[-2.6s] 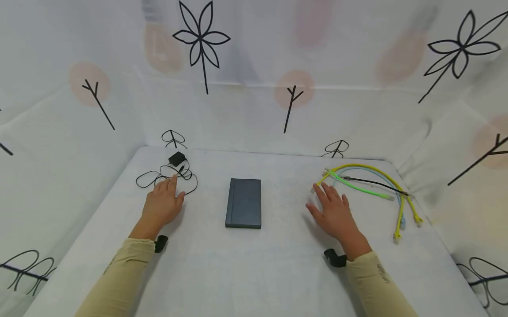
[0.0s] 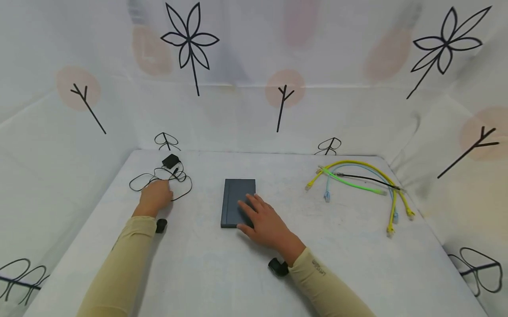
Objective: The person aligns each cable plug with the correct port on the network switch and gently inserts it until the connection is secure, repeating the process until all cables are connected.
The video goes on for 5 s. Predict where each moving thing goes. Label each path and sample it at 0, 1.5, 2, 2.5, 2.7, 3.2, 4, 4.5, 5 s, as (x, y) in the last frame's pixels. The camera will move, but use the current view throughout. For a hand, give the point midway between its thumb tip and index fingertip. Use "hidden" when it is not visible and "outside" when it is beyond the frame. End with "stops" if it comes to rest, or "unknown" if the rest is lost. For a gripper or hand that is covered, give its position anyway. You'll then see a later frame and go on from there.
left hand: (173, 192) (171, 190) (170, 186) (177, 188) (179, 189) (182, 193) (189, 192) (194, 185) (196, 184)
right hand: (246, 215) (232, 222) stops

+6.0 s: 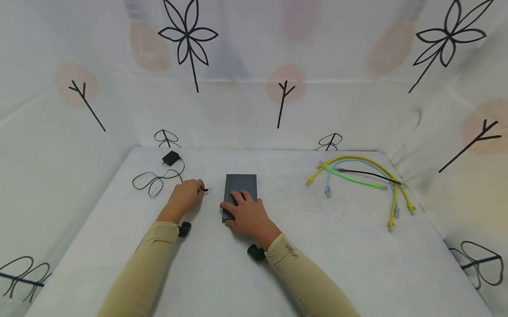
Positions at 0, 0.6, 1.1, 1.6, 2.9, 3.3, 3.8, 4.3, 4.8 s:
left hand: (209, 193) (210, 194) (212, 198) (214, 204) (221, 212) stops

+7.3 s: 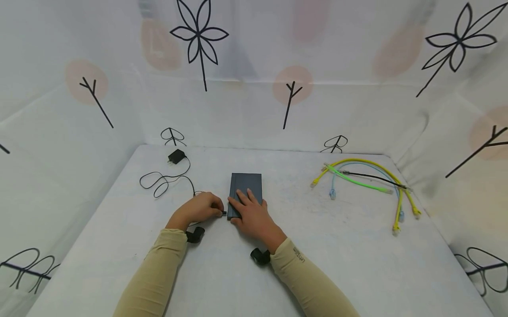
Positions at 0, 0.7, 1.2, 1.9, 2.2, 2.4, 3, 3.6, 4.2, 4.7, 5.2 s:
dark gray network switch: (245, 197) (244, 196) (243, 195) (233, 192) stops
left hand: (230, 214) (231, 214) (228, 213) (216, 206) (213, 206) (213, 206) (235, 198) (250, 202) unknown

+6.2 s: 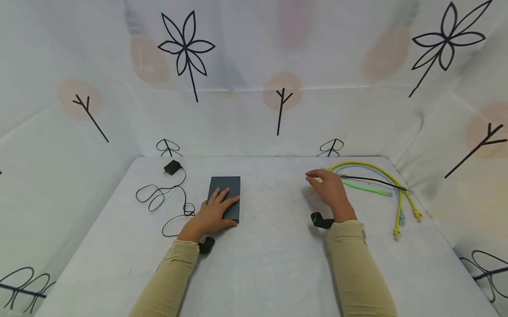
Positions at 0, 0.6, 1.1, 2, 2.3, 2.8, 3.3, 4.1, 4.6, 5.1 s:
green ethernet cable: (356, 188) (356, 188) (357, 188) (356, 189) (355, 188) (354, 188) (351, 187) (345, 183) (342, 185) (337, 189)
right hand: (315, 177) (336, 175) (343, 177) (344, 184) (342, 184) (342, 182) (337, 178) (335, 174) (332, 177) (325, 182)

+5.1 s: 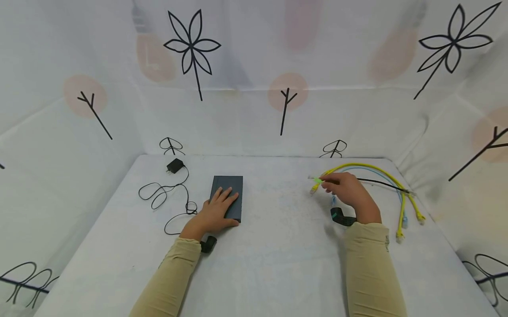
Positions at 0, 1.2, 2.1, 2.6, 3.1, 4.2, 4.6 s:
green ethernet cable: (341, 190) (324, 200) (310, 204) (301, 205) (297, 205) (287, 204) (284, 206)
right hand: (329, 182) (307, 193) (289, 198) (280, 202) (276, 202) (267, 206) (263, 208)

